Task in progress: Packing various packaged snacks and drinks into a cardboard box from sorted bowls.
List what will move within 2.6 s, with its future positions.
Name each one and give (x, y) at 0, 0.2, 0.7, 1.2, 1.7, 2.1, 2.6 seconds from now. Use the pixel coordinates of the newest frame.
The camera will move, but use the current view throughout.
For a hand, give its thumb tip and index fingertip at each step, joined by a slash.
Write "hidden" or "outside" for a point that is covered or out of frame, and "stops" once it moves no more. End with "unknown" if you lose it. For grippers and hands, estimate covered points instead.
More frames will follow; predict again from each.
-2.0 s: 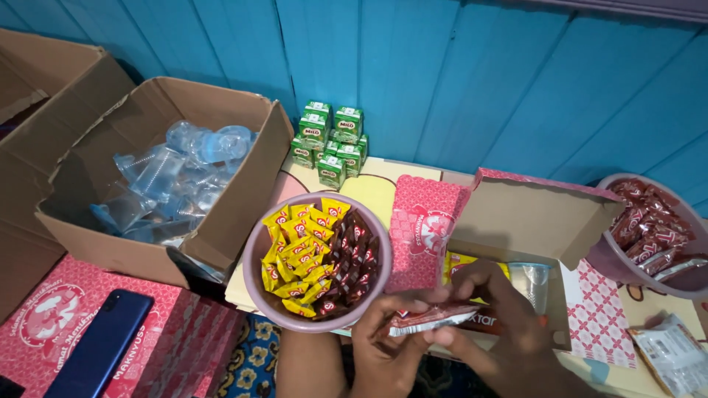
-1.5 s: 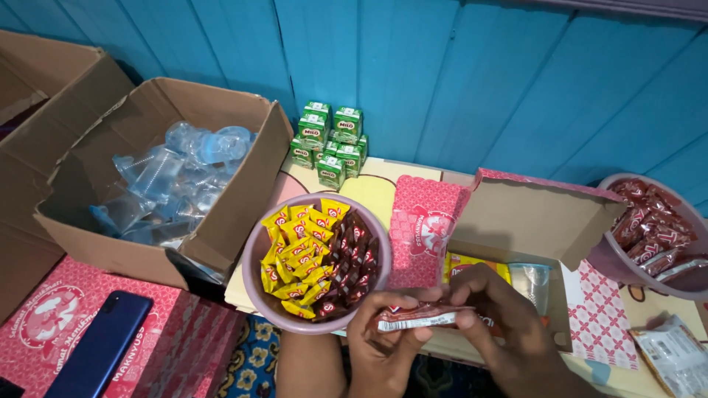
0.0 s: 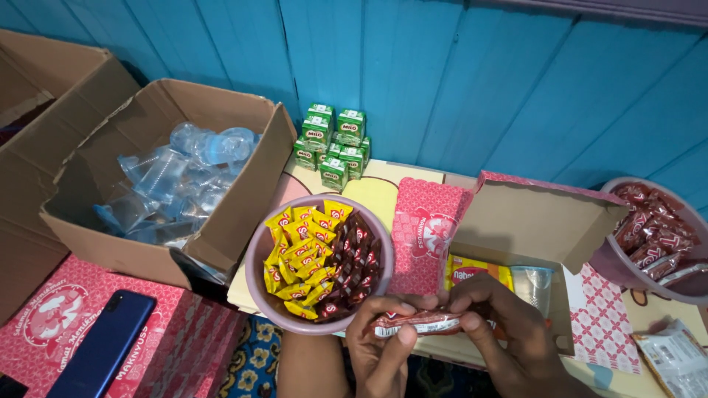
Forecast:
red-brown Top wafer bar: (418, 323) (418, 322) (432, 321) (443, 311) (441, 293) (482, 305) (434, 300)
left hand: (411, 333)/(410, 312) (413, 333)/(411, 310) (444, 338)/(426, 304) (449, 331)/(423, 281) (403, 303)/(398, 293) (468, 339)/(459, 290) (435, 316)/(421, 294)
right hand: (461, 320)/(454, 311) (463, 319)/(456, 310) (460, 298)/(448, 275) (483, 302)/(469, 279) (492, 288)/(483, 267) (486, 294)/(483, 250) (498, 286)/(480, 246)

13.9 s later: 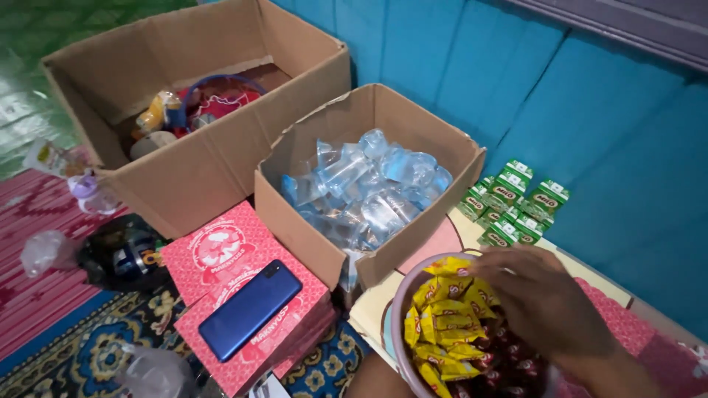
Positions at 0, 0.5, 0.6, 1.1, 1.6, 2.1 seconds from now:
yellow Siip snack packet: (452, 268) (505, 392) outside outside outside outside
right hand: (494, 291)/(475, 274) outside/(557, 391) outside outside outside outside

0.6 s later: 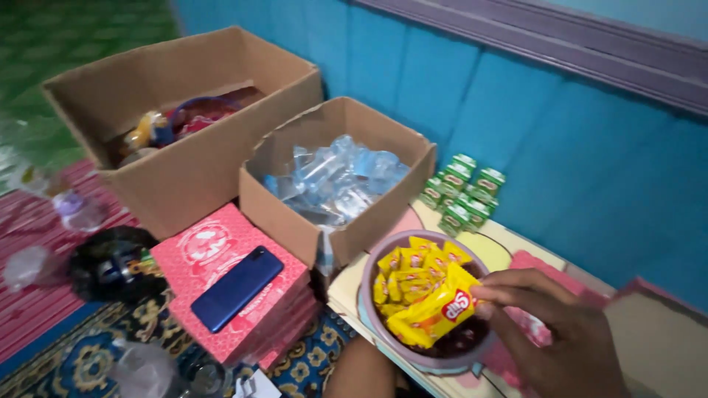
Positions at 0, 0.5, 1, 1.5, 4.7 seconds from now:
yellow Siip snack packet: (441, 308) (514, 366) (546, 395) outside outside
right hand: (486, 316)/(482, 299) (574, 382)/(563, 360) outside/(592, 367) outside/(603, 397) unknown

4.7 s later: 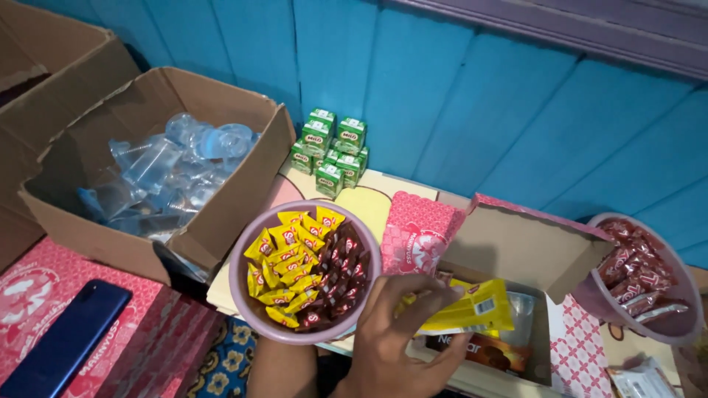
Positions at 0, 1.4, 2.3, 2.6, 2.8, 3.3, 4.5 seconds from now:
yellow Siip snack packet: (462, 308) (458, 326) (473, 301) (478, 319) (480, 323) (470, 319) (433, 307)
left hand: (457, 335)/(456, 293) (432, 337)/(430, 322) (422, 327)/(421, 327) (425, 338)/(420, 341) (427, 342)/(418, 347) (443, 360)/(436, 310) (428, 326)/(413, 280)

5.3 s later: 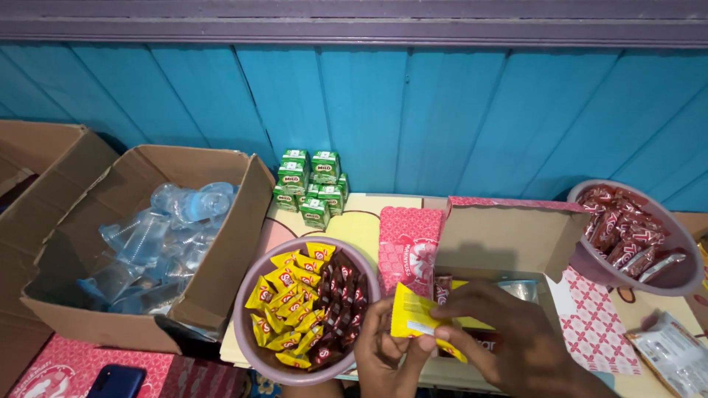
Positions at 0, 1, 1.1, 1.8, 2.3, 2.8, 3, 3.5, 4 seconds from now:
yellow Siip snack packet: (423, 320) (424, 309) (424, 309) (425, 313) (431, 321) (439, 320) (439, 319) (432, 316) (449, 339)
left hand: (428, 343)/(402, 300) (414, 327)/(414, 301) (417, 331)/(420, 307) (419, 331)/(422, 320) (420, 331)/(420, 314) (436, 347)/(406, 293) (440, 349)/(419, 303) (436, 340)/(417, 308) (439, 354)/(430, 338)
right hand: (445, 338)/(441, 316) (438, 330)/(437, 305) (436, 332)/(436, 303) (436, 320)/(433, 307) (439, 313)/(436, 306) (454, 309)/(447, 297) (456, 308)/(444, 295) (462, 299)/(442, 287) (455, 303)/(434, 294)

